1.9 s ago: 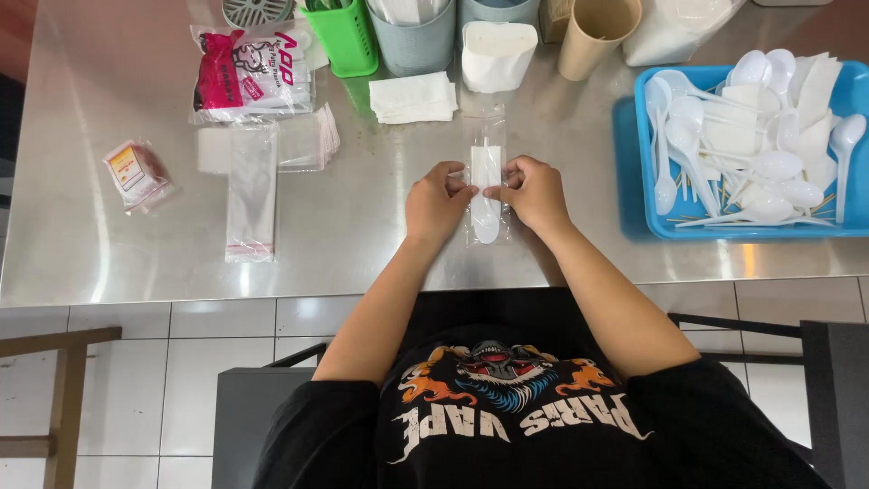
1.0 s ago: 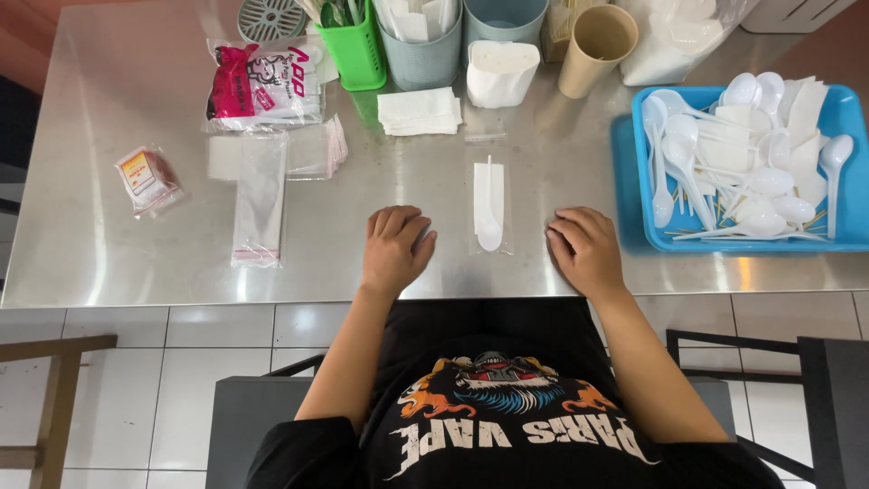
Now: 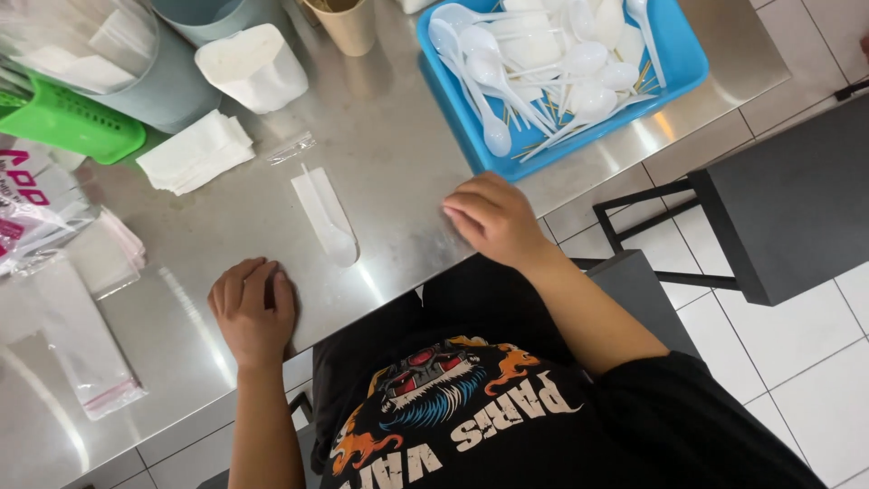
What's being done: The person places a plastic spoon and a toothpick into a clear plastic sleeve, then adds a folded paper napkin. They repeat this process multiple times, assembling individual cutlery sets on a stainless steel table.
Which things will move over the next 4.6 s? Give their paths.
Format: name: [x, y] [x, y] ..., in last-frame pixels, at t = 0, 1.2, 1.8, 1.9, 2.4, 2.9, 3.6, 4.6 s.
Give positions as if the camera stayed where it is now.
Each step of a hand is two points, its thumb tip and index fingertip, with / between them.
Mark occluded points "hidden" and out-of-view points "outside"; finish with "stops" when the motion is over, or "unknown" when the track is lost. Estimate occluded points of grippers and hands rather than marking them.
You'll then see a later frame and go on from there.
clear sleeve with spoon and napkin: [322, 205] [322, 205] [322, 205] [322, 205] [322, 205] [322, 205] [311, 203] [284, 204]
wooden toothpick: hidden hidden [394, 163] [371, 173] [329, 211] [363, 191] [417, 185] [279, 216]
left hand: [277, 273]/[271, 268] [277, 270]/[273, 266] [359, 215]/[342, 183] [380, 215]/[355, 181] [339, 212]/[336, 211] [314, 212]/[305, 196] [346, 248]/[314, 247] [297, 242]/[271, 242]
right hand: [444, 208]/[443, 209] [512, 152]/[519, 152] [423, 140]/[427, 142] [403, 162]/[405, 161] [352, 233]/[353, 209] [359, 198]/[357, 181] [412, 194]/[409, 185] [288, 201]/[277, 205]

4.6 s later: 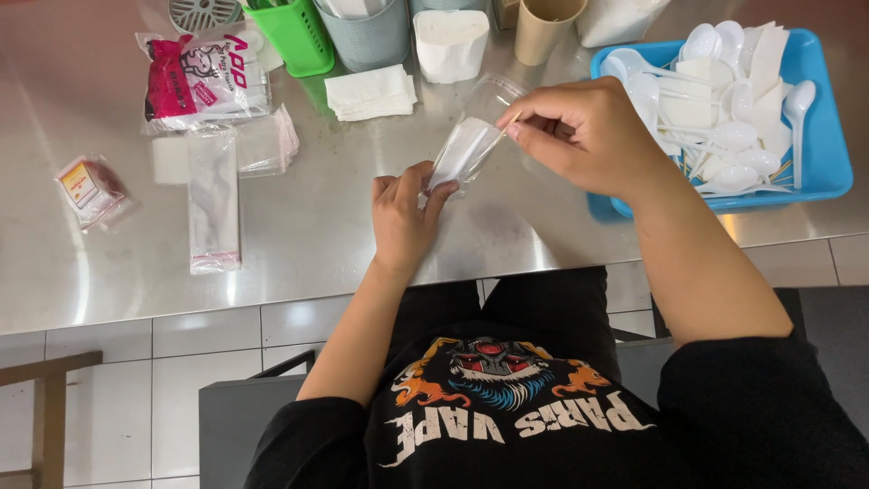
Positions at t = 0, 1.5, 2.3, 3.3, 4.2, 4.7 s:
clear sleeve with spoon and napkin: [468, 143] [470, 53] [460, 60] [438, 70] stops
wooden toothpick: [497, 137] [502, 54] [486, 69] [470, 89] [471, 115] [474, 141]
left hand: [452, 182]/[430, 174] [472, 126]/[441, 102] [456, 102]/[457, 100] [450, 119]/[438, 119] [454, 123]/[446, 125] [450, 114]/[449, 117]
right hand: [512, 128]/[500, 128] outside/[557, 7] [498, 120]/[485, 133] [473, 152]/[472, 139] stops

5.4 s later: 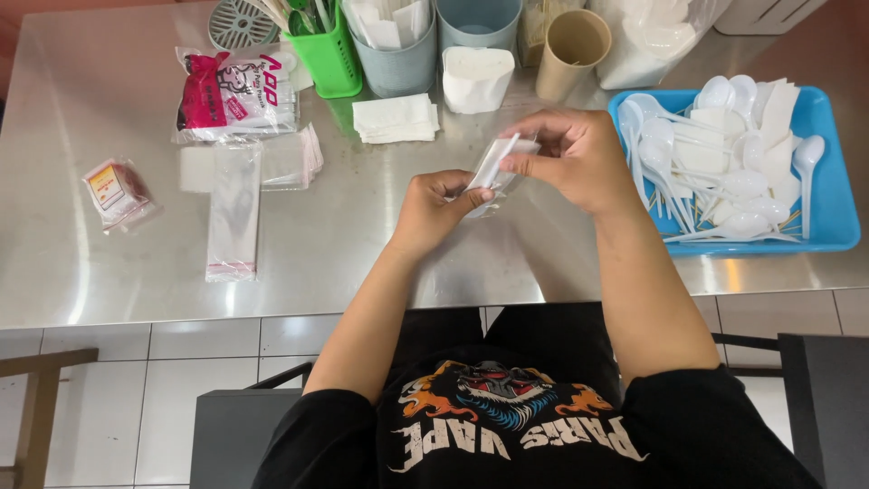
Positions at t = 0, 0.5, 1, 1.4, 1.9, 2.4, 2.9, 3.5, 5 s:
clear sleeve with spoon and napkin: [500, 166] [393, 8] outside [368, 10] [372, 11] hidden hidden hidden hidden
left hand: [491, 190]/[491, 193] [385, 43]/[378, 52] [365, 39]/[363, 27] [370, 36]/[359, 34] [359, 31]/[357, 28] [372, 164]/[367, 154] [405, 251]/[400, 241] [373, 240]/[372, 235] [289, 181]/[243, 164]
right hand: [501, 164]/[505, 136] outside outside outside/[379, 10] [385, 13]/[387, 7] [507, 157]/[513, 140] [542, 247]/[547, 233] [527, 233]/[530, 226] [365, 151]/[386, 160]

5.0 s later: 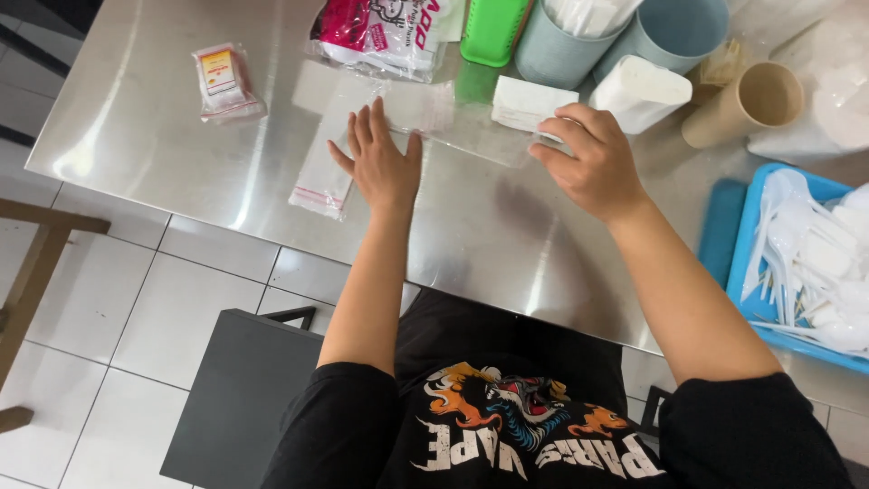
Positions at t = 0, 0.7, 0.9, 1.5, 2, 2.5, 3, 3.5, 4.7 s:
clear plastic sleeve: [486, 140] [597, 235] [591, 233] [590, 241] [584, 234] [577, 240] stops
left hand: [414, 134]/[376, 102] [576, 259]/[578, 219] [571, 277]/[588, 225] [568, 300]/[589, 226] [570, 304]/[594, 226] [573, 302]/[596, 223] [597, 307]/[616, 229] [599, 307]/[621, 230] [591, 305]/[613, 227]
right hand: [533, 137]/[550, 154] [582, 303]/[595, 296] [613, 286]/[611, 267] [584, 309]/[603, 258] [590, 309]/[607, 260] [746, 300]/[770, 284] outside outside outside

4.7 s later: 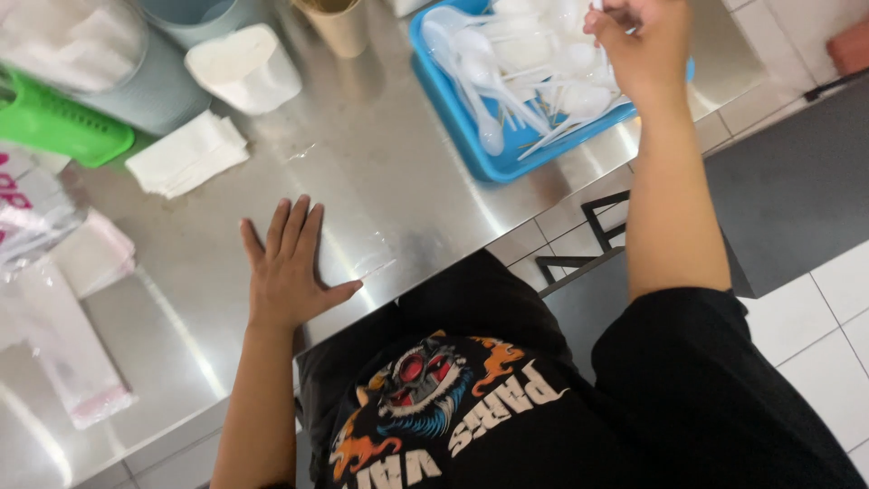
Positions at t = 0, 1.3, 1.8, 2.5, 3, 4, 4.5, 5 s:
clear plastic sleeve: [339, 215] [339, 215] [334, 249] [330, 214] [228, 112] [204, 116] [191, 126] [211, 110]
white plastic spoon: [597, 16] [368, 301] [355, 283] [311, 239] [74, 90] [25, 123] [62, 142] [63, 129]
left hand: [362, 284]/[316, 208] [356, 292]/[305, 216] [322, 246]/[337, 215] [300, 266]/[300, 218] [200, 172]/[160, 119] [73, 162]/[118, 87] [86, 182]/[84, 101] [143, 209]/[205, 147]
right hand: [595, 15]/[598, 26] [384, 307]/[389, 313] [376, 289]/[378, 299] [360, 198]/[353, 202] outside outside outside outside

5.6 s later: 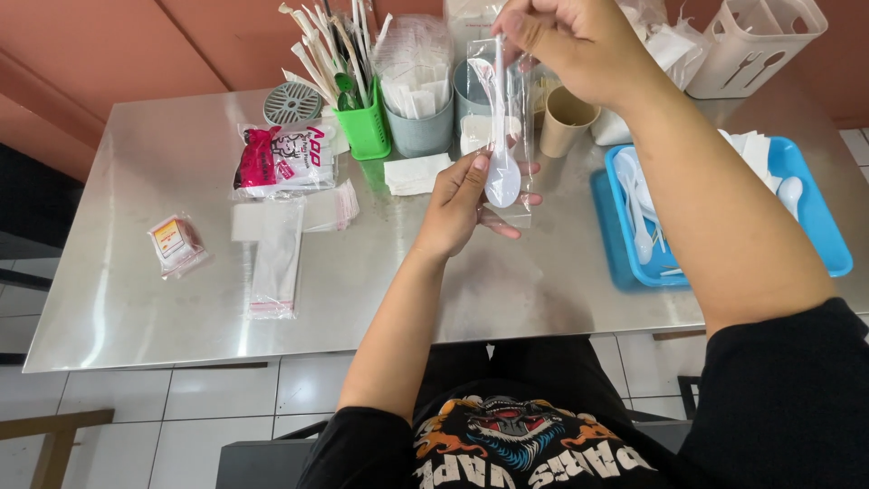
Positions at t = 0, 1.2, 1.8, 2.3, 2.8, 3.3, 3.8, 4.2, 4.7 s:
clear plastic sleeve: [500, 133] [502, 139] [487, 188] [489, 218] [489, 230] stops
white plastic spoon: [500, 136] [502, 142] [471, 194] [474, 219] [473, 230] stops
left hand: [486, 159]/[511, 138] [471, 201]/[481, 182] [426, 213]/[432, 218] [431, 221]/[431, 217] [432, 221]/[430, 217] [431, 217]/[431, 218] [399, 189]/[397, 184] [396, 171]/[391, 156] [397, 174]/[393, 160]
right hand: [507, 20]/[495, 40] [534, 70]/[540, 56] [529, 162]/[533, 94] [532, 206]/[536, 178] [523, 225]/[534, 204] [527, 222]/[541, 205] [532, 201]/[535, 194] [451, 163]/[451, 158] [438, 168]/[440, 159]

